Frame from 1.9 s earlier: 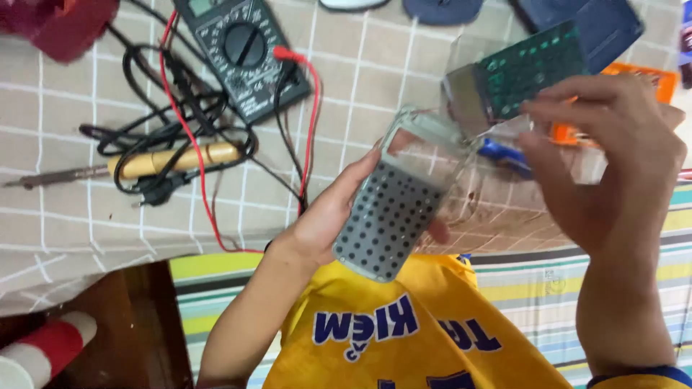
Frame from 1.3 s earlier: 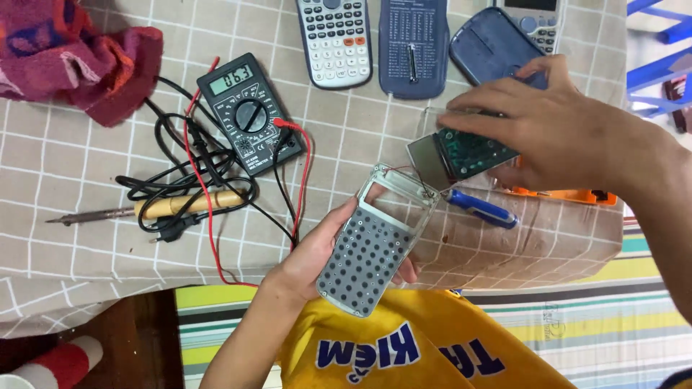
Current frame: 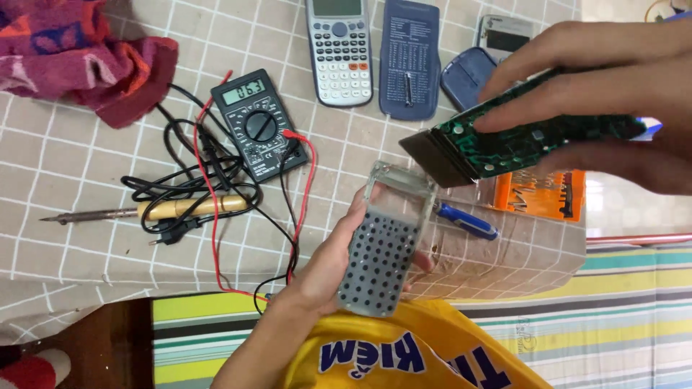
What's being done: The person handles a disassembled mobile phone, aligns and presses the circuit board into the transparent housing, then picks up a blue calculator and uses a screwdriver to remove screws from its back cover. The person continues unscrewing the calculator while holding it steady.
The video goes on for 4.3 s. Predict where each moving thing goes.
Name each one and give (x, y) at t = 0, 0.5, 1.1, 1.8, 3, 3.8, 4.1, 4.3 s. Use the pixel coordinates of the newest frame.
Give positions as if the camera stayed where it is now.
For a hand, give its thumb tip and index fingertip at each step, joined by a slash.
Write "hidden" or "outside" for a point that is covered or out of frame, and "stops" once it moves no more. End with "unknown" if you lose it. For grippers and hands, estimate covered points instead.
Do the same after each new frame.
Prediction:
grey calculator front housing: (385, 240) (397, 229) (399, 233) (390, 238) (388, 222) (392, 215) (385, 215) (383, 215)
green circuit board with LCD: (519, 138) (522, 116) (441, 186) (386, 194) (401, 217) (384, 227) stops
left hand: (362, 201)/(392, 184) (363, 188)/(433, 217) (363, 189)/(435, 213) (358, 194)/(421, 201) (346, 203)/(369, 174) (351, 193)/(412, 194) (347, 188)/(415, 205) (350, 184)/(424, 216)

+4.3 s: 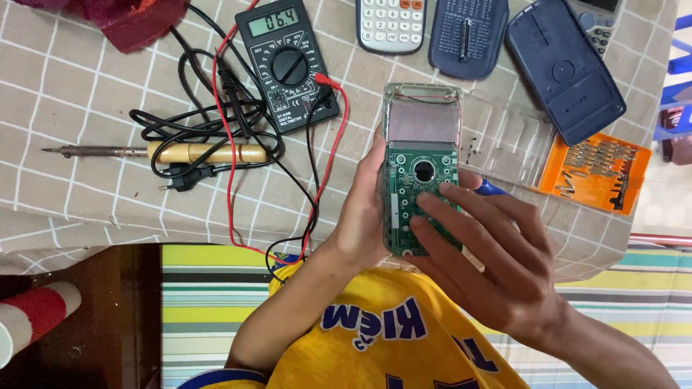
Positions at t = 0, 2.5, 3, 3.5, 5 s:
grey calculator front housing: (422, 170) (404, 142) (407, 140) (398, 138) (399, 146)
green circuit board with LCD: (423, 182) (403, 153) (405, 152) (399, 152) (402, 162)
left hand: (387, 130)/(471, 174) (367, 105)/(441, 113) (370, 109)/(440, 125) (362, 109)/(437, 123) (369, 166)/(357, 128)

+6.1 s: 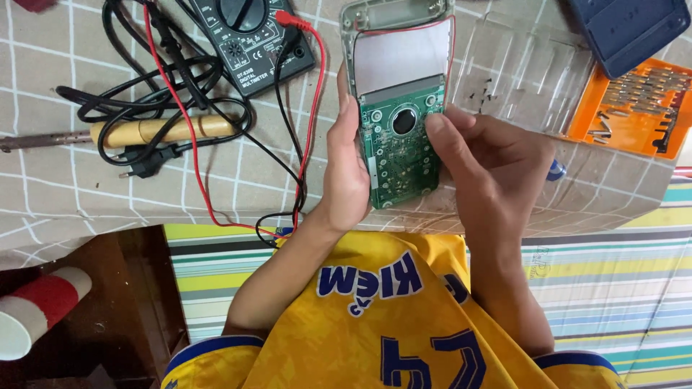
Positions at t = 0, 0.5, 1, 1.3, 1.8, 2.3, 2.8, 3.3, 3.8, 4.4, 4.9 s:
grey calculator front housing: (399, 99) (395, 94) (397, 94) (398, 96) (391, 92) (385, 96) (382, 100) (386, 102) (389, 99) stops
green circuit board with LCD: (403, 123) (400, 116) (399, 112) (401, 114) (397, 114) (391, 114) (388, 111) (391, 113) stops
left hand: (358, 126)/(347, 80) (340, 99)/(341, 49) (345, 104)/(346, 48) (348, 104)/(348, 41) (333, 88)/(357, 32) (326, 88)/(423, 94) (328, 84)/(428, 91) (330, 88)/(426, 91) (334, 87)/(434, 109) (336, 88)/(434, 100) (344, 101)/(342, 45)
right hand: (432, 116)/(449, 151) (378, 167)/(379, 139) (382, 187)/(376, 149) (384, 183)/(381, 148) (390, 220)/(388, 186) (380, 249)/(376, 187) (433, 255)/(423, 187) (410, 223)/(416, 186) (401, 195)/(393, 205) (399, 186)/(383, 191) (376, 201)/(377, 162)

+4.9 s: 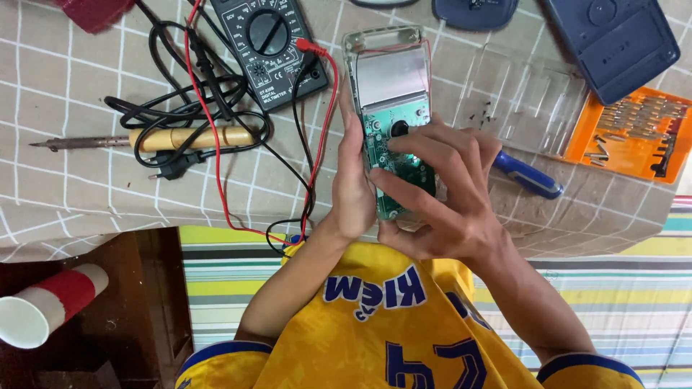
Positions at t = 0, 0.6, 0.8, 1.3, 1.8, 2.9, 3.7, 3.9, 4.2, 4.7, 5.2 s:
grey calculator front housing: (394, 121) (394, 122) (394, 120) (389, 122) (391, 128) (403, 135) (410, 141) (413, 141) (410, 144) (412, 131) (408, 134)
green circuit board with LCD: (397, 132) (398, 132) (398, 135) (394, 137) (394, 141) (402, 149) (408, 157) (412, 156) (408, 160) (409, 146) (405, 149)
black AAA battery: hidden hidden hidden hidden outside outside (411, 48) (414, 48) (416, 55) hidden hidden
left hand: (350, 121)/(351, 72) (350, 117)/(371, 69) (350, 121)/(375, 76) (347, 113)/(411, 94) (345, 110)/(408, 82) (353, 111)/(442, 100) (363, 122)/(386, 51) (368, 121)/(390, 54) (360, 118)/(402, 42) (360, 105)/(404, 33) (359, 101)/(396, 29)
right hand: (376, 211)/(378, 176) (377, 202)/(377, 170) (375, 204)/(378, 168) (370, 214)/(375, 156) (394, 200)/(377, 157) outside (401, 73)/(397, 42) (412, 72)/(397, 42) (423, 64)/(395, 20) (409, 52)/(394, 45) (417, 45)/(398, 55)

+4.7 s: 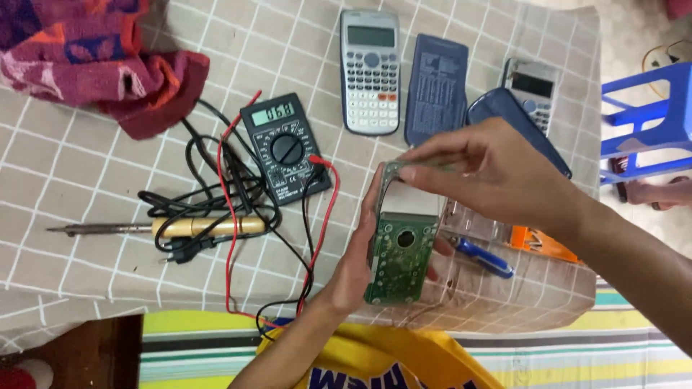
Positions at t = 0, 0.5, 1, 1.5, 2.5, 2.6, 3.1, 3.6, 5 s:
black AAA battery: hidden hidden hidden (420, 180) hidden hidden (427, 185) (407, 172) (403, 169)
left hand: (372, 215)/(394, 163) (371, 213)/(388, 160) (373, 218)/(387, 166) (366, 219)/(382, 165) (376, 224)/(389, 173) (376, 223)/(389, 173) (370, 219)/(405, 187) (359, 207)/(385, 165) (360, 210)/(370, 163)
right hand: (406, 183)/(392, 175) (408, 176)/(393, 179) (403, 171)/(394, 191) (415, 163)/(398, 162) (410, 187)/(406, 166) (409, 186)/(400, 163) (462, 239)/(425, 93) (545, 123)/(506, 70) (402, 183)/(394, 148)

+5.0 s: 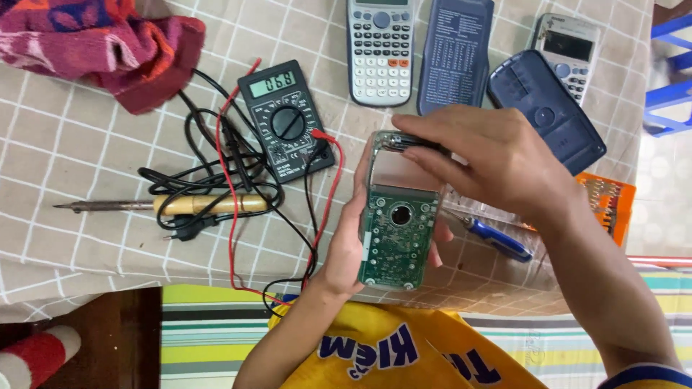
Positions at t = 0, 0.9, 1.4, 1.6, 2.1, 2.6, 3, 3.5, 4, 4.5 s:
grey calculator front housing: (402, 211) (407, 212) (410, 214) (416, 219) (417, 217) (409, 207) (405, 204) (402, 205) stops
green circuit board with LCD: (400, 221) (405, 224) (406, 227) (412, 233) (414, 232) (405, 218) (404, 215) (402, 216) stops
black AAA battery: (413, 142) (422, 147) (430, 148) (439, 155) (441, 155) (420, 145) (416, 142) (412, 141) stops
plain dark blue calculator back cover: (547, 113) (547, 113) (547, 113) (547, 113) (547, 113) (547, 113) (547, 113) (547, 113) (535, 117) (589, 182)
left hand: (365, 187)/(379, 135) (370, 193)/(386, 137) (375, 192)/(389, 138) (383, 195)/(400, 141) (385, 195)/(400, 143) (371, 189)/(378, 142) (368, 184)/(371, 134) (366, 183)/(412, 164) (360, 185)/(431, 192) (362, 182)/(375, 130)
right hand: (412, 158)/(403, 118) (413, 158)/(418, 134) (412, 164)/(409, 135) (399, 171)/(395, 140) (396, 163)/(393, 142) (399, 218)/(414, 180) (403, 325)/(381, 254) (424, 334)/(385, 262) (490, 120)/(528, 68) (682, 71)/(676, 98)

